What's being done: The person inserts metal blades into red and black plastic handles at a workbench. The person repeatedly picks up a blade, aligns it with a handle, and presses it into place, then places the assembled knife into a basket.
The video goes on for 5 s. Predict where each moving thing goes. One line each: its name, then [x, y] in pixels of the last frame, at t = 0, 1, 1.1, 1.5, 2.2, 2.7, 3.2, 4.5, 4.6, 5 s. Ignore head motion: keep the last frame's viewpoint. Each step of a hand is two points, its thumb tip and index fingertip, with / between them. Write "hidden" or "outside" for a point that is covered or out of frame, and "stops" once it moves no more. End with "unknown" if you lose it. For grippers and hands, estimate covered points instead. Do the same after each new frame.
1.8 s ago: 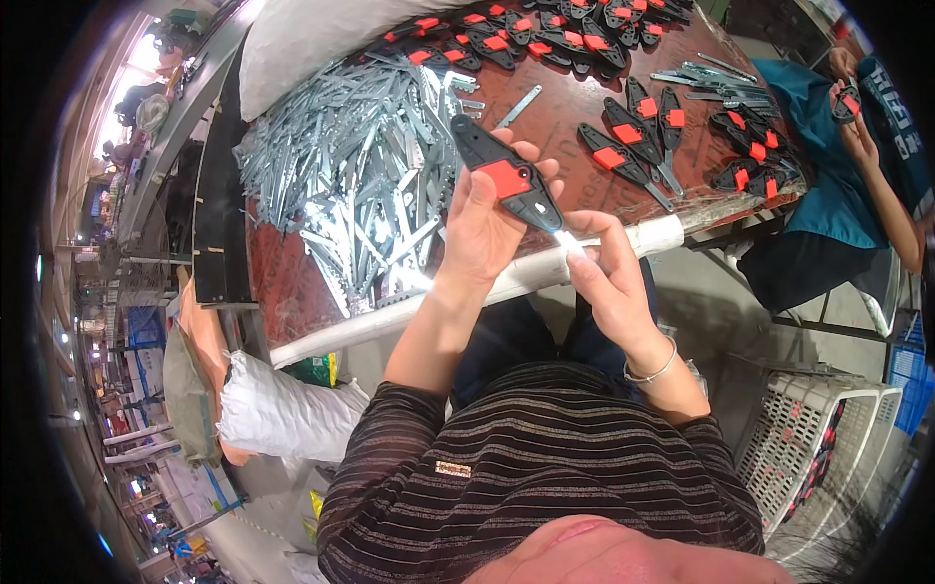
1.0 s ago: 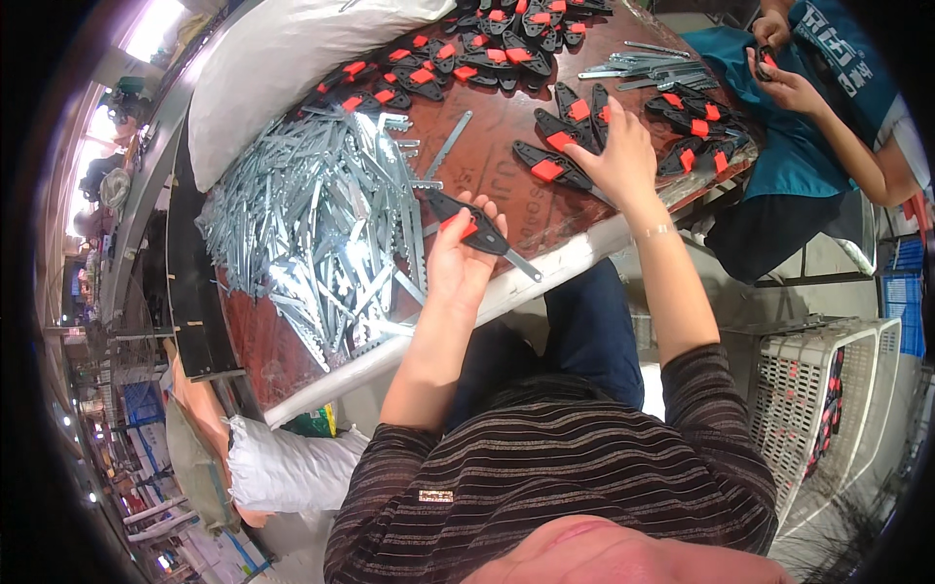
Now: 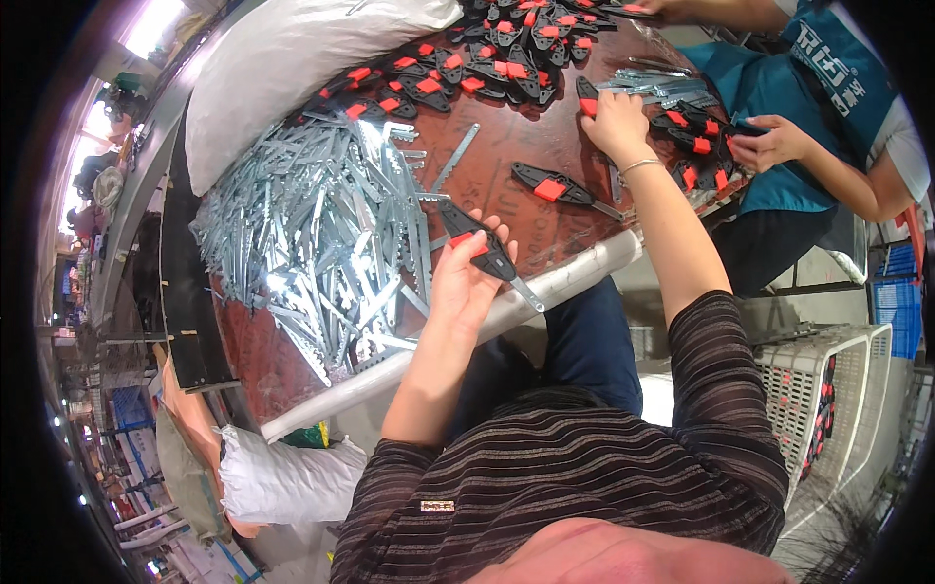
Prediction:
assembled black and red knife: [476, 245] [482, 241] [497, 249] hidden hidden hidden hidden hidden hidden hidden
bunch of assembled black and red knives: [592, 105] [509, 235] [531, 236] [762, 333] hidden hidden hidden hidden hidden hidden
black and red plastic handle: hidden hidden hidden hidden hidden hidden hidden [446, 136] [448, 153] [449, 221]
notched metal blade: hidden hidden hidden hidden hidden hidden hidden [529, 202] [544, 196] [558, 230]
left hand: [481, 234]/[475, 215] [454, 222]/[498, 205] [465, 230]/[506, 208] [706, 353]/[706, 249] outside/[863, 411] outside/[172, 439] [281, 329]/[281, 305] [425, 118]/[443, 115] [435, 143]/[459, 136] [463, 255]/[447, 188]
right hand: [587, 119]/[605, 100] [489, 263]/[496, 201] [502, 273]/[510, 206] [742, 311]/[733, 302] [757, 307]/[768, 300] [512, 301]/[503, 261] [413, 330]/[409, 318] [563, 234]/[565, 232] [574, 226]/[574, 231] [601, 258]/[605, 264]

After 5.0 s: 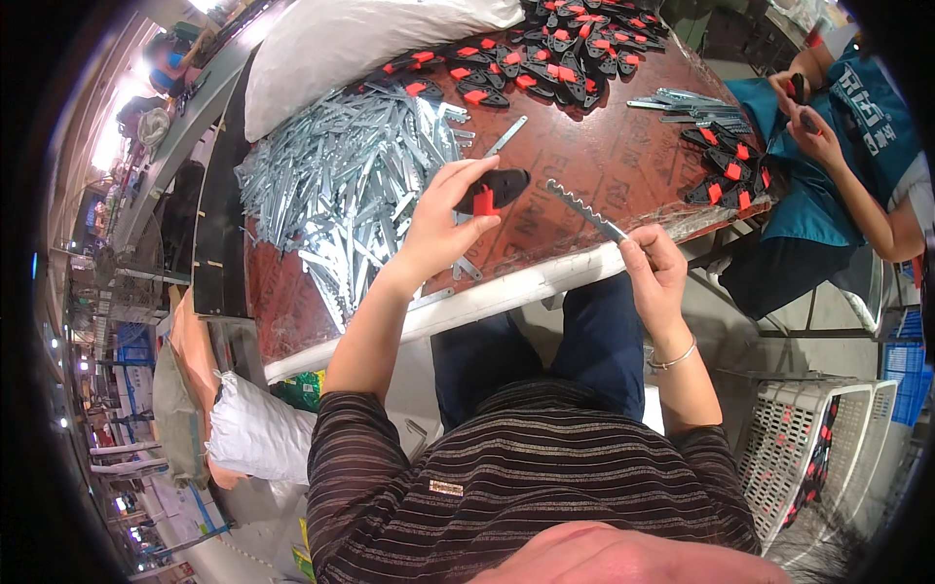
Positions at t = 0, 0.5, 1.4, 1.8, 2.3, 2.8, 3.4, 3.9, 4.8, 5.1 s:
black and red plastic handle: [489, 193] [506, 213] [510, 197] [538, 197] [618, 146] stops
notched metal blade: [587, 212] [590, 233] [586, 249] [612, 220] [635, 196] stops
black and red plastic handle: hidden hidden hidden hidden hidden [532, 83] [546, 93] [513, 147] [537, 167] [539, 168]
notched metal blade: hidden hidden hidden hidden hidden [566, 190] [577, 179] [578, 200] [601, 234] [595, 229]
left hand: [498, 223]/[494, 158] [491, 231]/[514, 180] [499, 208]/[510, 155] [509, 202]/[515, 165] [426, 186]/[422, 168] [546, 96]/[535, 86] [556, 91]/[562, 98] [518, 146]/[530, 147] [514, 161]/[547, 131] [519, 159]/[545, 135]
right hand: [624, 243]/[627, 250] [633, 255]/[640, 263] [611, 257]/[605, 275] [603, 226]/[599, 241] [503, 228]/[491, 211] [589, 218]/[596, 217] [598, 212]/[599, 195] [602, 233]/[600, 219] [620, 252]/[605, 246] [597, 241]/[599, 206]

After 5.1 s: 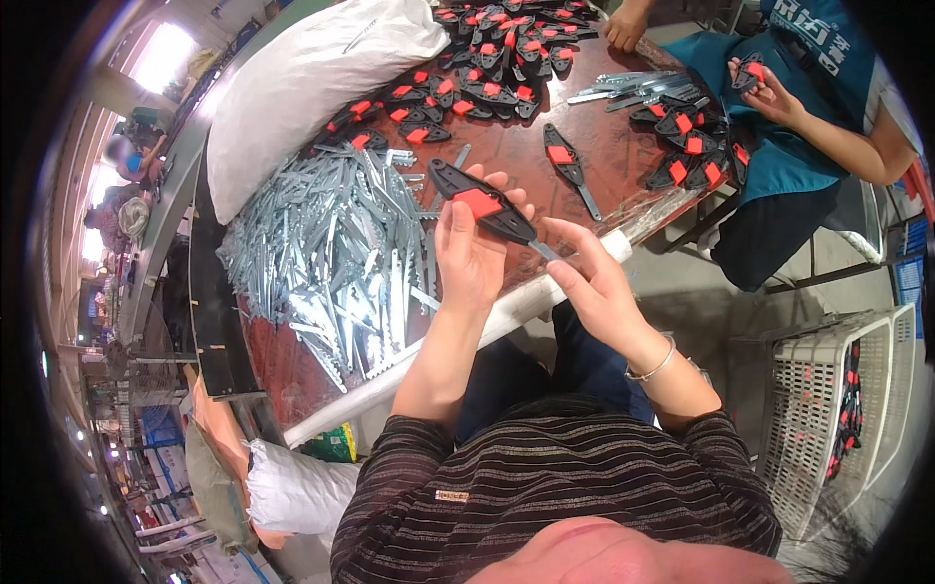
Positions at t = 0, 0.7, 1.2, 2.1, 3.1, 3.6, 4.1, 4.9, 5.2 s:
black and red plastic handle: [481, 203] [547, 178] [543, 165] stops
notched metal blade: [546, 253] [569, 223] [582, 206] stops
black and red plastic handle: hidden hidden hidden [415, 127] [449, 242] [474, 254] [514, 259] [534, 193] [534, 193]
notched metal blade: hidden hidden hidden [443, 256] [512, 232] [536, 255] [556, 258] [576, 227] [576, 227]
notched metal blade: hidden hidden hidden hidden hidden hidden hidden [404, 209] [450, 230]
left hand: [453, 204]/[477, 169] [385, 237]/[379, 216] [394, 198]/[386, 181] [431, 139]/[413, 117] [440, 268]/[439, 213] [457, 283]/[464, 226] [497, 287]/[507, 227] [375, 187]/[366, 163] [386, 153]/[374, 127]
right hand: [551, 264]/[548, 226] [575, 210]/[576, 175] [439, 262]/[435, 254] [473, 273]/[470, 269] [581, 242]/[559, 227] [592, 262]/[567, 242] [558, 268]/[549, 242] [433, 240]/[436, 225] [482, 241]/[479, 235]

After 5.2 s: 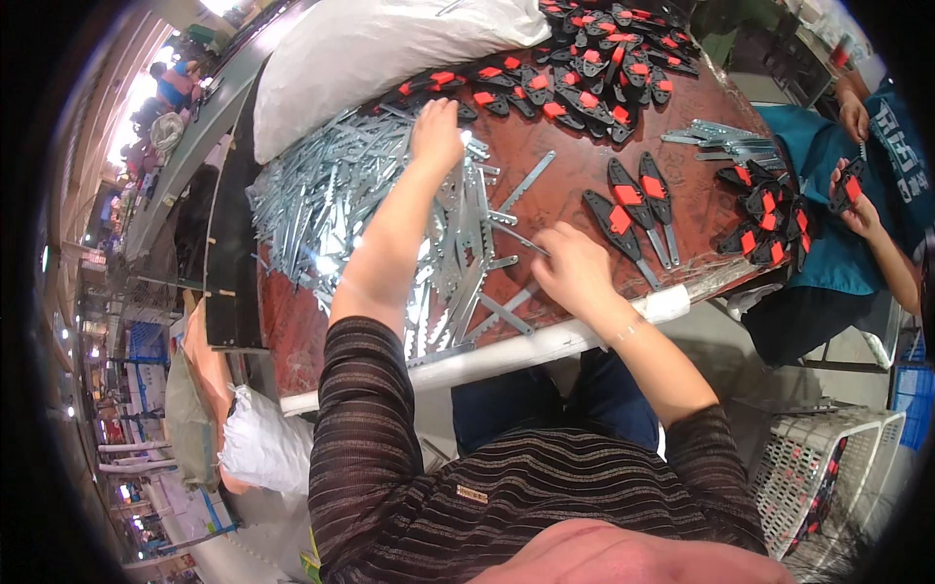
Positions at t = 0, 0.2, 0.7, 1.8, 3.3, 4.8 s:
black and red plastic handle: [456, 111] [457, 111] [512, 125] [578, 282] [635, 212] [635, 212]
notched metal blade: [519, 238] [579, 275] [627, 251] hidden [688, 244] [688, 244]
left hand: [456, 132]/[450, 101] [453, 125]/[462, 97] [517, 150]/[520, 112] [568, 306]/[614, 275] [494, 219]/[501, 179] [526, 124]/[524, 128]
right hand: [546, 257]/[545, 250] [616, 293]/[612, 282] [627, 268]/[621, 265] [616, 311]/[616, 285] [561, 291]/[570, 268] [615, 253]/[614, 253]

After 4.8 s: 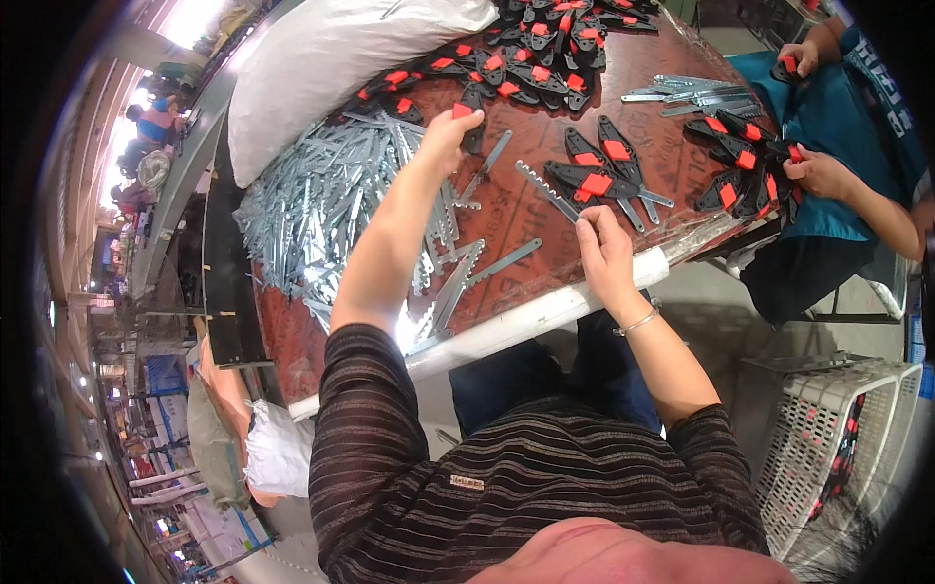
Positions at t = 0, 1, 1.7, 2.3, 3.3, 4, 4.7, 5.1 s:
black and red plastic handle: [469, 120] [459, 189] [496, 227] [538, 187] stops
notched metal blade: [548, 191] [539, 257] [556, 279] [580, 230] stops
black and red plastic handle: hidden hidden hidden hidden [475, 84] [435, 204] [454, 238] [464, 255]
notched metal blade: [504, 261] [504, 261] [500, 264] [497, 266] [510, 248] [527, 240] [552, 240] [546, 271]
left hand: [482, 109]/[482, 113] [445, 191]/[469, 179] [469, 246]/[501, 197] [399, 189]/[402, 175] [477, 112]/[455, 89] [404, 196]/[445, 170] [468, 264]/[455, 201] [460, 273]/[472, 223]
right hand: [582, 224]/[582, 225] [576, 279]/[578, 282] [558, 277]/[561, 290] [530, 265]/[530, 244] [545, 254]/[554, 253] [565, 267]/[566, 264] [597, 272]/[600, 266] [591, 287]/[598, 279]

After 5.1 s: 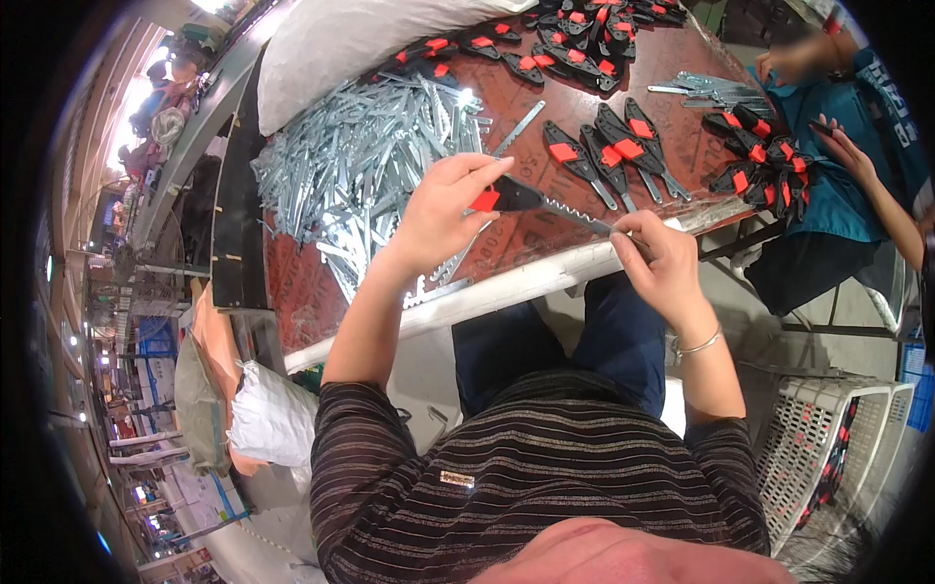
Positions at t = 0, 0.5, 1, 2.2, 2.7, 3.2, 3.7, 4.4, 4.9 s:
black and red plastic handle: [641, 128] [641, 128] [641, 128] [641, 128] [636, 122] [652, 120] [648, 123] [666, 127] [648, 111]
black and red plastic handle: [500, 196] [513, 212] [528, 223] [529, 175] [546, 168] stops
notched metal blade: [579, 216] [594, 227] [584, 234] [588, 230] [597, 214] stops
left hand: [491, 215]/[512, 164] [497, 232]/[518, 179] [513, 241]/[529, 191] [528, 165]/[544, 165] [544, 160]/[554, 157] [545, 166]/[552, 161] [546, 164]/[554, 160] stops
right hand: [619, 237]/[625, 230] [632, 238]/[641, 241] [598, 237]/[605, 242] [622, 191]/[637, 154] [637, 140]/[654, 111] [664, 140]/[668, 107] [664, 147]/[663, 113] [676, 147]/[682, 114] [673, 150]/[663, 102]

